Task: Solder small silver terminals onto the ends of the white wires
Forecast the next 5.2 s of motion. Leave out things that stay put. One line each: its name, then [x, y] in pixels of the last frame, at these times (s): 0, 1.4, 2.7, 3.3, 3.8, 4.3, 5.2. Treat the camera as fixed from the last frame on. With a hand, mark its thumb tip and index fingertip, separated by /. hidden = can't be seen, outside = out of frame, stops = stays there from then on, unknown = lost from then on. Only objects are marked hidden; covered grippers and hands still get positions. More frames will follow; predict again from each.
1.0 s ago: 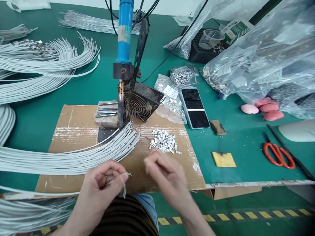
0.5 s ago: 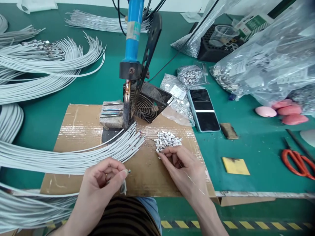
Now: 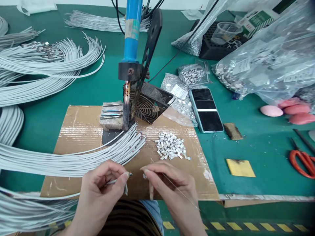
white wire: [57, 198] [57, 194] [62, 194] [63, 192] [59, 191] [58, 183] [60, 173]
small silver terminal: [145, 176] [135, 177] [134, 174] [134, 172] [132, 161] [128, 147] [127, 135]
thin solder wire: [181, 193] [168, 192] [168, 187] [166, 185] [148, 161] [154, 172] [153, 158]
left hand: [130, 173]/[128, 181] [131, 168]/[126, 178] [132, 171]/[128, 180] [131, 168]/[128, 178] [126, 159]/[125, 168] [123, 148]/[122, 155] [125, 135]/[123, 139]
right hand: [144, 169]/[143, 171] [135, 174]/[133, 174] [136, 169]/[133, 170] [134, 168]/[131, 169] [157, 159]/[150, 159] [138, 154]/[140, 166] [136, 141]/[138, 151]

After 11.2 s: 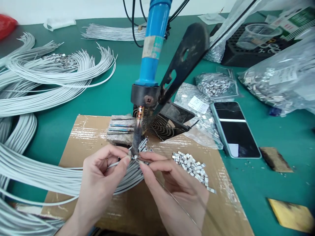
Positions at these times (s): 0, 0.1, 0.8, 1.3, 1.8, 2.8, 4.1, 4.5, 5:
small silver terminal: [135, 157] [136, 157] [136, 157] [136, 157] [136, 157] [134, 166] [136, 157] stops
thin solder wire: [173, 196] [173, 196] [173, 198] [172, 199] [171, 198] [167, 208] [166, 195] stops
left hand: [129, 155]/[131, 162] [129, 155]/[131, 161] [129, 156]/[130, 163] [130, 157]/[130, 163] [128, 156]/[129, 163] [132, 165]/[133, 175] [128, 156]/[130, 164] [127, 157]/[130, 163] [126, 157]/[129, 164]
right hand: [143, 164]/[145, 175] [143, 164]/[145, 175] [143, 164]/[144, 173] [143, 164]/[144, 175] [143, 164]/[144, 175] [144, 172]/[134, 168] [152, 168]/[154, 185] [151, 169]/[152, 187] [150, 168]/[152, 186]

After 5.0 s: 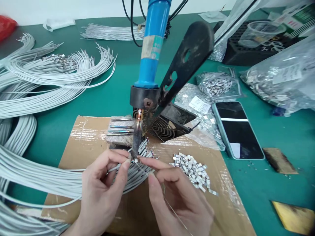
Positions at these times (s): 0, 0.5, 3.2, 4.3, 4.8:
white wire: hidden hidden [73, 228] [59, 234] outside
thin solder wire: [167, 201] [169, 204] hidden outside outside
left hand: [126, 159]/[129, 166] [127, 160]/[130, 167] [151, 235]/outside outside outside
right hand: [150, 171]/[152, 190] [150, 171]/[152, 189] outside outside outside

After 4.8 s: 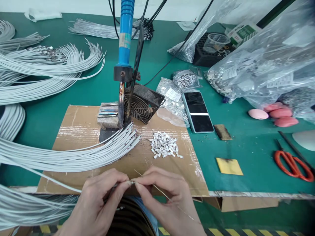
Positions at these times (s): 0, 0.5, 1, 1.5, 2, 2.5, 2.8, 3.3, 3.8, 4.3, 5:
white wire: [62, 184] [62, 183] [62, 177] [66, 177] [67, 178] [60, 178] [59, 175] [58, 175] [61, 171] stops
small silver terminal: hidden hidden hidden hidden hidden hidden [144, 157] [127, 168] [127, 169] [141, 159] [128, 165]
thin solder wire: [165, 195] [168, 190] [157, 198] [150, 186] [185, 168] [179, 163] [175, 173] [159, 180] [154, 186] [169, 174] [160, 177]
left hand: [127, 180]/[131, 192] [126, 183]/[135, 190] [133, 172]/[127, 180] [135, 176]/[126, 183] [131, 169]/[122, 176] [129, 163]/[121, 173] [128, 161]/[119, 169] [123, 165]/[125, 170] [124, 163]/[123, 169] [129, 163]/[122, 171] [129, 166]/[122, 172]
right hand: [135, 181]/[128, 188] [136, 180]/[135, 191] [134, 176]/[127, 174] [133, 173]/[134, 188] [155, 138]/[155, 139] [153, 140]/[153, 144] [148, 150]/[147, 152] [128, 164]/[123, 163] [127, 162]/[121, 168] [142, 154]/[139, 155] [130, 159]/[126, 155]

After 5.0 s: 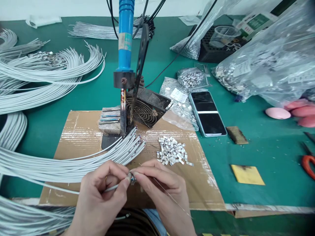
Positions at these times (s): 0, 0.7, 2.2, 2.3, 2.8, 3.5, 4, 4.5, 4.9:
white wire: [59, 189] [60, 188] [60, 173] [60, 172] [60, 170] [57, 171] stops
small silver terminal: [133, 179] [136, 166] [125, 139] stops
thin solder wire: [169, 195] [153, 169] [152, 163] stops
left hand: [133, 180]/[127, 187] [132, 170]/[127, 176] [120, 139]/[119, 145] [120, 139]/[119, 144] [120, 139]/[118, 145] [123, 140]/[119, 143] [121, 139]/[118, 144] [123, 140]/[120, 144] [120, 140]/[119, 144]
right hand: [134, 172]/[130, 169] [159, 163]/[147, 152] [134, 143]/[138, 153] stops

